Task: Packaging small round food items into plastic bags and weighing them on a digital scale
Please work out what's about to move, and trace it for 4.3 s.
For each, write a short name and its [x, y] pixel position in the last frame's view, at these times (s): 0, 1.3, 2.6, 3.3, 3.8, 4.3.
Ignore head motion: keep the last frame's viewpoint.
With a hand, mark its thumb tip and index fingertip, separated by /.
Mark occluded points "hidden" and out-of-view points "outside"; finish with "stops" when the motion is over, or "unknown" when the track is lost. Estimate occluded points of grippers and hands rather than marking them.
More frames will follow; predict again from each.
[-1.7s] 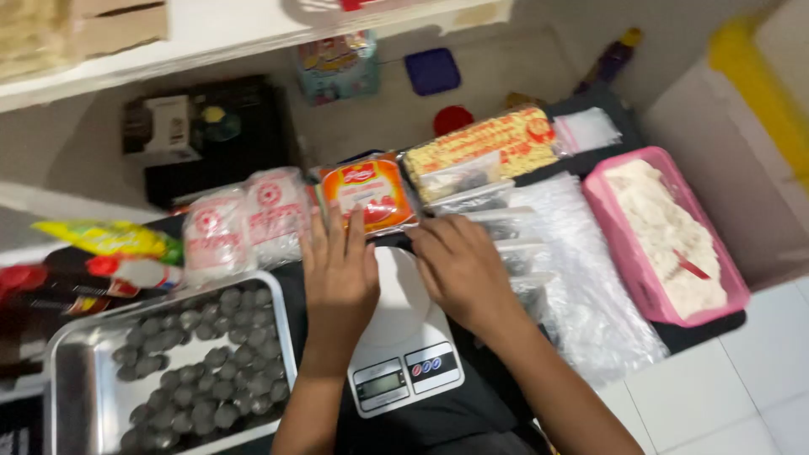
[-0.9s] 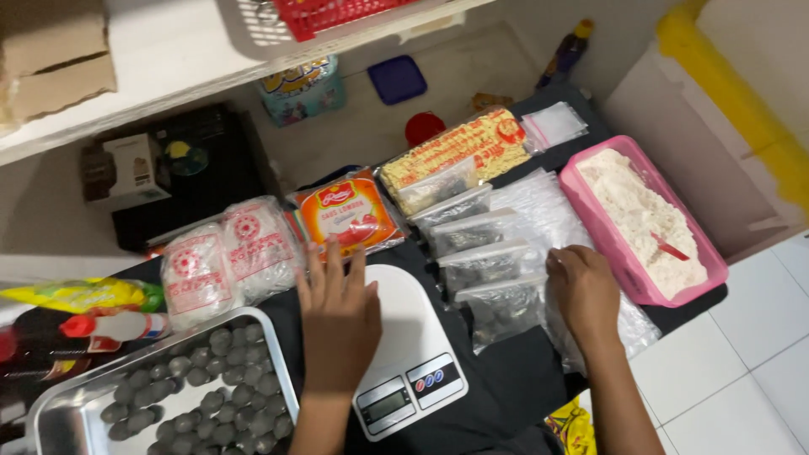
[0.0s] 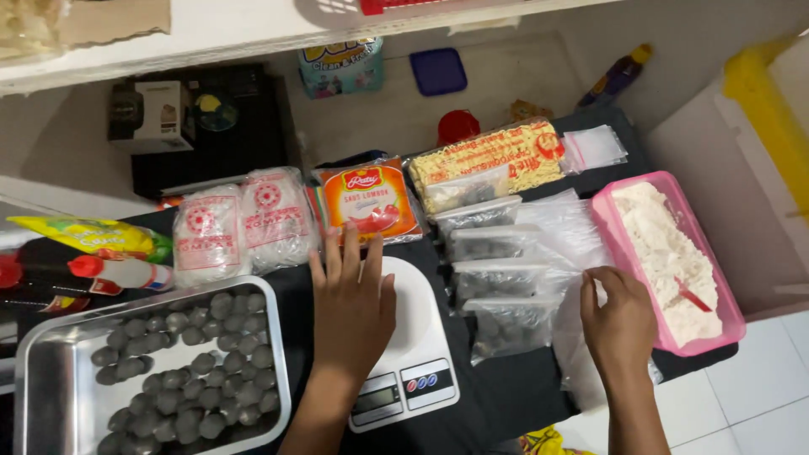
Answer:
clear plastic bag: [582, 291] [536, 274] [385, 300] [379, 315] [372, 316] [377, 300]
left hand: [390, 277]/[378, 236] [419, 309]/[415, 278] [356, 297]/[357, 299] [346, 309]/[345, 297] [350, 319]/[341, 282] [355, 324]/[336, 284]
right hand: [589, 279]/[588, 275] [591, 302]/[586, 290] [478, 440]/[462, 426] [450, 327]/[430, 322] [422, 324]/[415, 315] [429, 297]/[426, 267]

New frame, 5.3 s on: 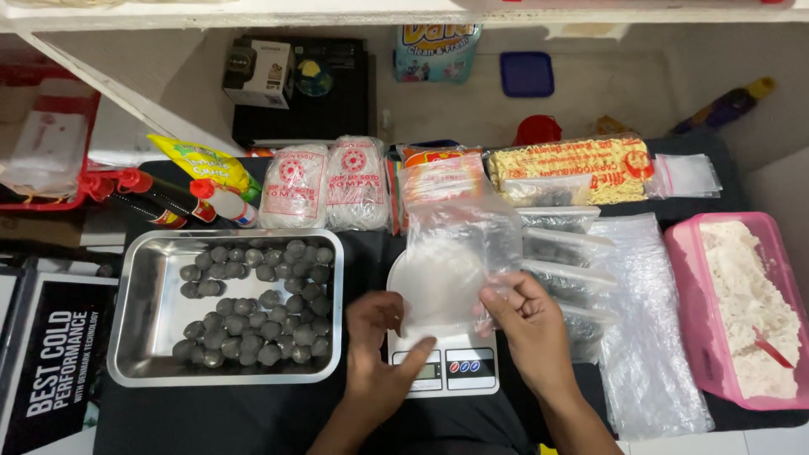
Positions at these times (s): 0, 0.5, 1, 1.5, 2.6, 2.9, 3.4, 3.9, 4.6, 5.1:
clear plastic bag: [458, 253] [450, 253] [451, 254] [457, 273] [435, 239] [432, 239] [439, 242] [433, 252] [450, 314] [446, 289]
left hand: [429, 341]/[396, 305] [422, 310]/[427, 309] [424, 329]/[400, 278] [422, 279]/[425, 279] [409, 286]/[391, 248] [411, 288]/[388, 248] [398, 319]/[430, 293] [423, 305]/[422, 300] [421, 334]/[409, 348] [414, 305]/[401, 299]
right hand: [486, 293]/[487, 283] [457, 332]/[463, 314] [473, 326]/[470, 324] [494, 322]/[478, 292] [483, 307]/[500, 290] [462, 323]/[463, 320] [464, 317]/[467, 313] [457, 336]/[450, 320] [500, 323]/[489, 321] [458, 342]/[478, 328]

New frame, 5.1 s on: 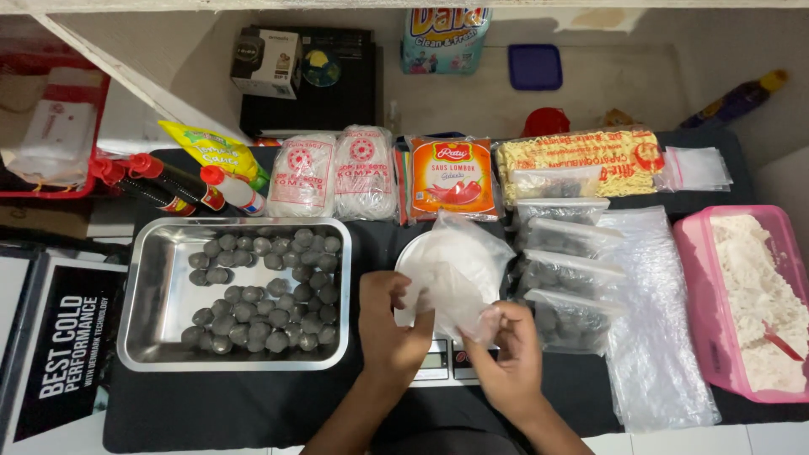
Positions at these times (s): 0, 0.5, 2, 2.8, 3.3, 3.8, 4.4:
clear plastic bag: [455, 278] [437, 273] [459, 272] [446, 323] [444, 287] [450, 296] [452, 325]
left hand: [424, 293]/[410, 287] [406, 300]/[397, 293] [436, 311]/[442, 310] [439, 354]/[434, 331] [408, 303]/[416, 276] [446, 307]/[441, 288] [420, 325]/[396, 320]
right hand: [466, 331]/[487, 317] [462, 327]/[466, 321] [492, 311]/[509, 304] [460, 347]/[469, 337] [469, 320]/[467, 297] [471, 296]/[484, 272] [499, 315]/[481, 316]

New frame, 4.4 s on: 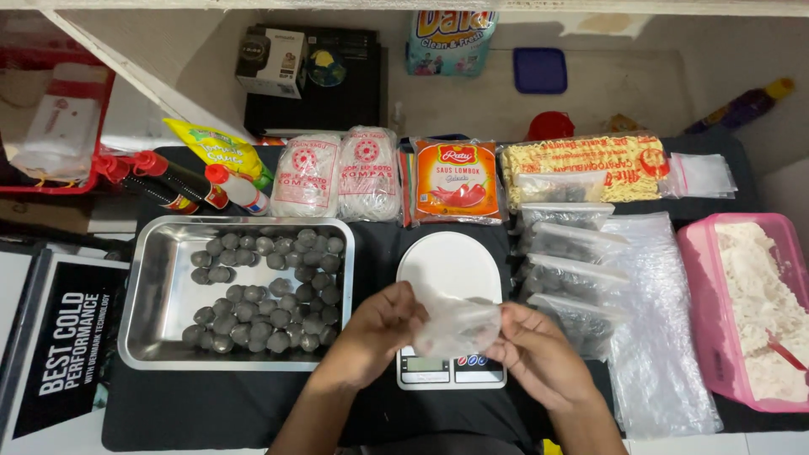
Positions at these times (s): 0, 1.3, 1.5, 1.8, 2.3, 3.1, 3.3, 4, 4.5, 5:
clear plastic bag: [455, 329] [459, 299] [457, 318] [457, 322] [454, 320] [457, 317] [450, 304] stops
left hand: [423, 328]/[399, 323] [427, 319]/[448, 300] [414, 320]/[438, 314] [416, 328]/[436, 338] [430, 354]/[463, 314] [470, 357]/[465, 300] [460, 343]/[450, 290] [436, 311]/[438, 293] [385, 304]/[387, 271] [335, 299]/[316, 292]
right hand: [501, 320]/[483, 319] [487, 291]/[492, 293] [485, 323]/[490, 264] [437, 383]/[461, 305] [429, 389]/[470, 293] [439, 352]/[463, 280] [436, 348]/[473, 262] [439, 344]/[459, 268] [433, 345]/[460, 273] [433, 348]/[460, 274]

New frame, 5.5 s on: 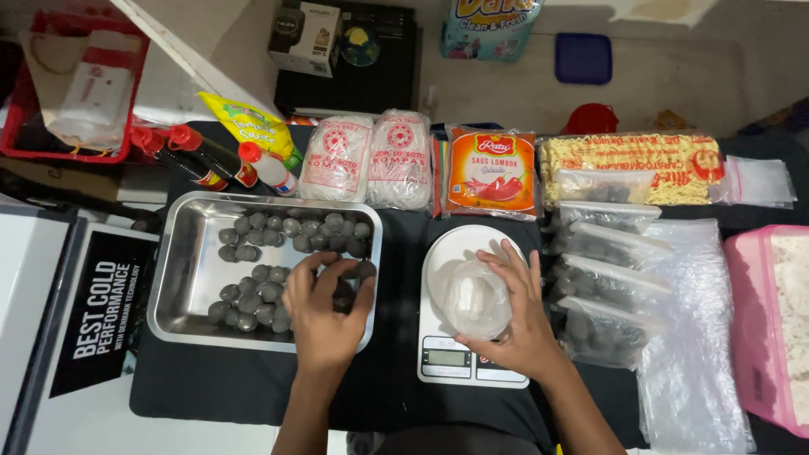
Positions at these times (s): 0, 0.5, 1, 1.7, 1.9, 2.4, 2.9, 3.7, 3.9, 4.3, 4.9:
dark round food ball: [365, 269] [476, 293] [477, 294] [472, 303] stops
dark round food ball: hidden hidden hidden hidden hidden [328, 258] [341, 251] [477, 287] [479, 290] [475, 281] [475, 279]
left hand: [369, 283]/[355, 268] [475, 301]/[470, 278] [483, 300]/[476, 273] [411, 270]/[402, 253] [334, 261]/[318, 249] [330, 263]/[314, 255] [344, 262]/[330, 249] [480, 300]/[471, 275] [482, 301]/[475, 275] [483, 298]/[477, 277] [426, 281]/[423, 264]
right hand: [456, 339]/[487, 267] [462, 327]/[486, 266] [462, 327]/[485, 270] [457, 332]/[489, 267] [458, 332]/[490, 267] [457, 334]/[488, 269] [456, 333]/[488, 269] [465, 320]/[487, 268] [465, 319]/[489, 267] [463, 322]/[490, 268] [457, 333]/[488, 269]

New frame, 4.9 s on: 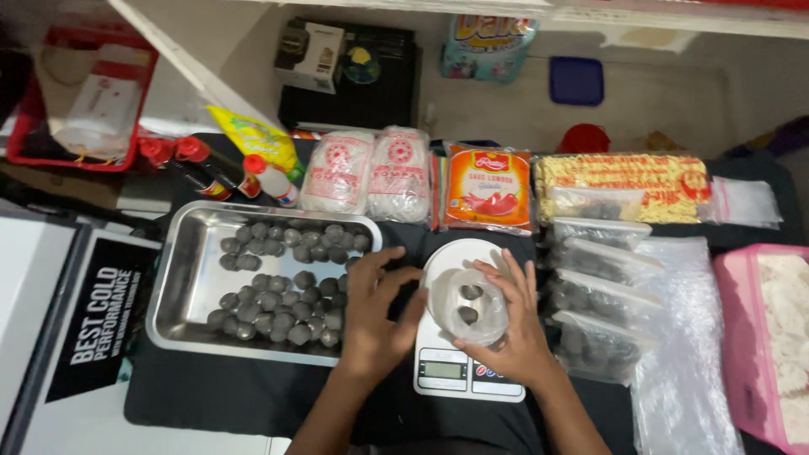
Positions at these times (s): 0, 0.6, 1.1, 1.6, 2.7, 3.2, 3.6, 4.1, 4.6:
dark round food ball: [349, 282] [345, 283] [344, 270] [411, 286] [463, 302] stops
left hand: [423, 291]/[420, 274] [347, 288]/[332, 275] [343, 284]/[335, 272] [413, 299]/[401, 277] [468, 313]/[464, 293] [442, 305]/[437, 286] [356, 272]/[349, 256] [352, 272]/[340, 254] [372, 273]/[361, 254]

